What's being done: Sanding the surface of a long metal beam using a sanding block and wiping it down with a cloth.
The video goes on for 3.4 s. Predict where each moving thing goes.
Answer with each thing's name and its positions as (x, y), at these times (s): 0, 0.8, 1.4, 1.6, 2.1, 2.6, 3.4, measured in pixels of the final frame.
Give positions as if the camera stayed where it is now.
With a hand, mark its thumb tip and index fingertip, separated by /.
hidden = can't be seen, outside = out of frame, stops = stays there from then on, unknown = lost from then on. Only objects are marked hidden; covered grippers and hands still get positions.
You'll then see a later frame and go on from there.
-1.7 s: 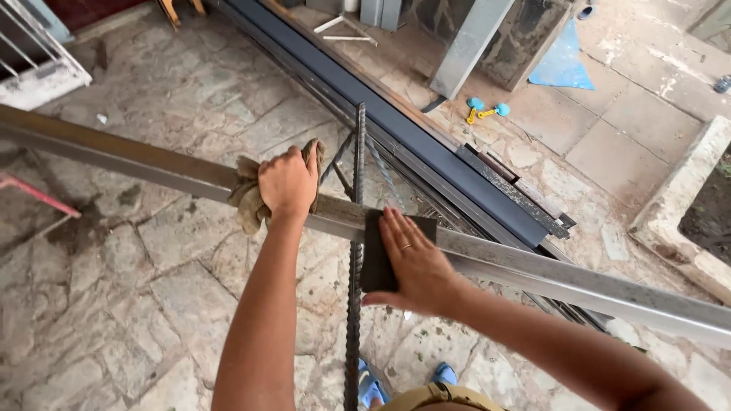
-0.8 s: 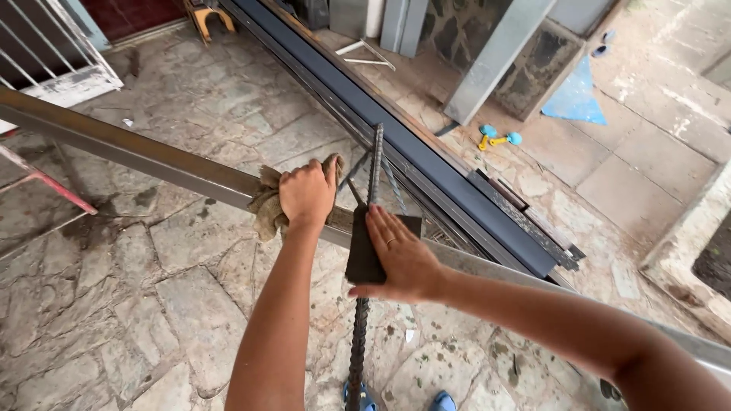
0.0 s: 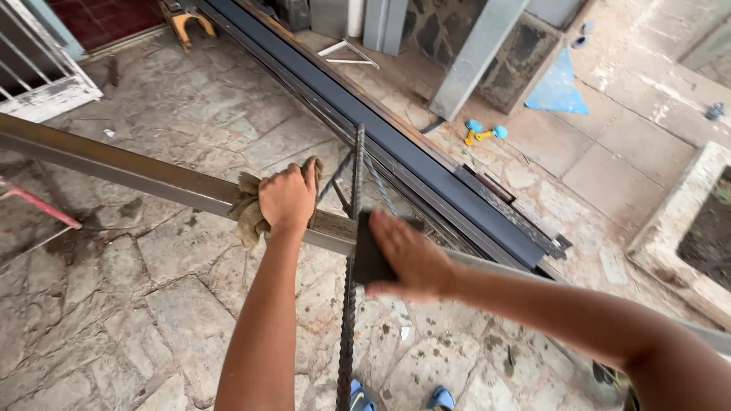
black sandpaper sheet: (382, 248) (367, 260) (407, 280) (420, 286) (436, 278) (342, 243) (408, 263)
right hand: (366, 304)/(368, 229) (364, 320)/(350, 237) (398, 322)/(395, 236) (412, 326)/(413, 238) (433, 334)/(424, 251) (331, 299)/(348, 215) (379, 305)/(415, 231)

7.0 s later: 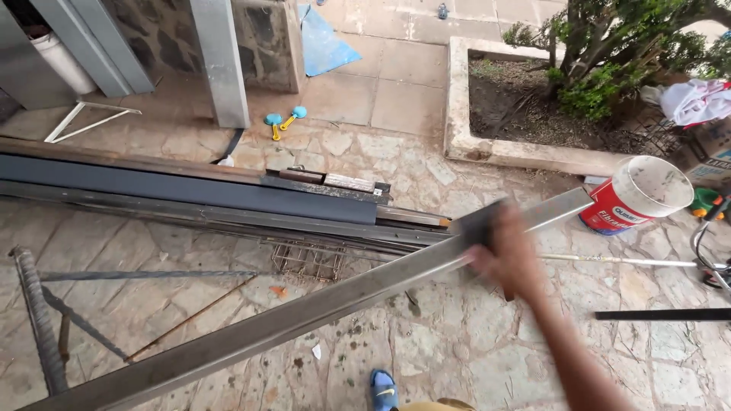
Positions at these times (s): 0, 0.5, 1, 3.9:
black sandpaper sheet: (485, 231) (300, 315) (247, 366) outside
dirty olive-brown cloth: hidden outside outside (177, 368)
right hand: (458, 254)/(496, 205) (273, 353)/(312, 270) (306, 269)/(231, 238) (176, 377)/(211, 338)

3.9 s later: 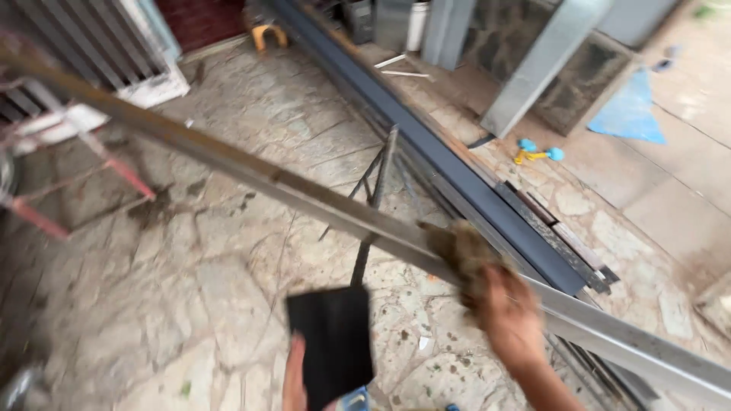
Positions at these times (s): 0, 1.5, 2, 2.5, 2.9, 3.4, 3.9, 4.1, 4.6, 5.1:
black sandpaper sheet: (331, 342) (331, 331) (357, 312) (387, 289) (460, 274) (457, 259) (581, 311) (449, 251) (469, 267) (507, 294)
dirty olive-brown cloth: (468, 263) (609, 346) (379, 224) (535, 316) (689, 383) (687, 375) (684, 380) (688, 376) (685, 373) (692, 379)
left hand: (342, 392)/(297, 341) (305, 352)/(287, 326) unknown
right hand: (484, 267)/(488, 264) (580, 326)/(597, 308) (325, 209)/(326, 177) (525, 296)/(550, 267) outside outside outside outside outside outside

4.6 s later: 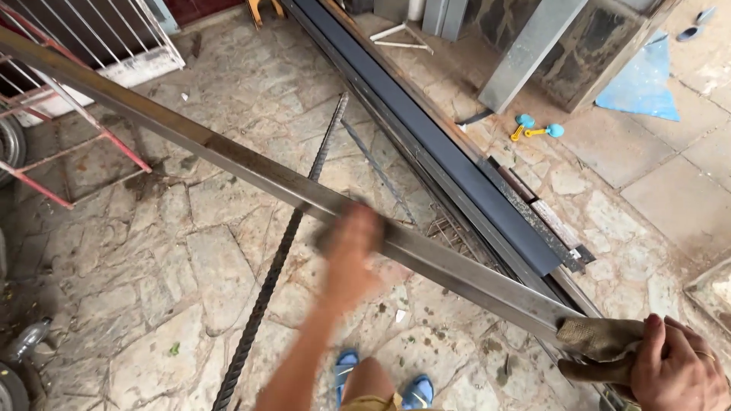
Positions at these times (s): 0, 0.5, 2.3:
black sandpaper sheet: (352, 232) (399, 264) (395, 239)
dirty olive-brown cloth: (603, 348) (613, 355) (626, 358)
left hand: (397, 281)/(375, 219) (412, 307)/(407, 235) (444, 308)/(414, 223)
right hand: (658, 318)/(660, 320) (672, 320)/(664, 326) (692, 310)/(658, 328)

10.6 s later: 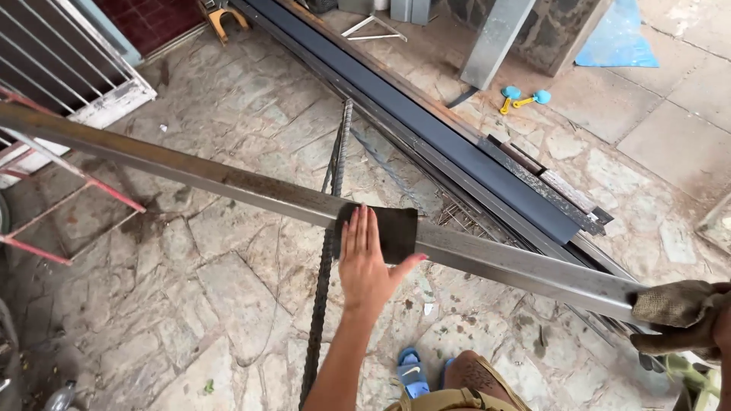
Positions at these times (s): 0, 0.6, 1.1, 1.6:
black sandpaper sheet: (379, 234) (519, 293) (443, 258) (441, 240)
left hand: (423, 257)/(371, 210) (559, 357)/(524, 276) (490, 289)/(441, 232) (494, 244)/(433, 211)

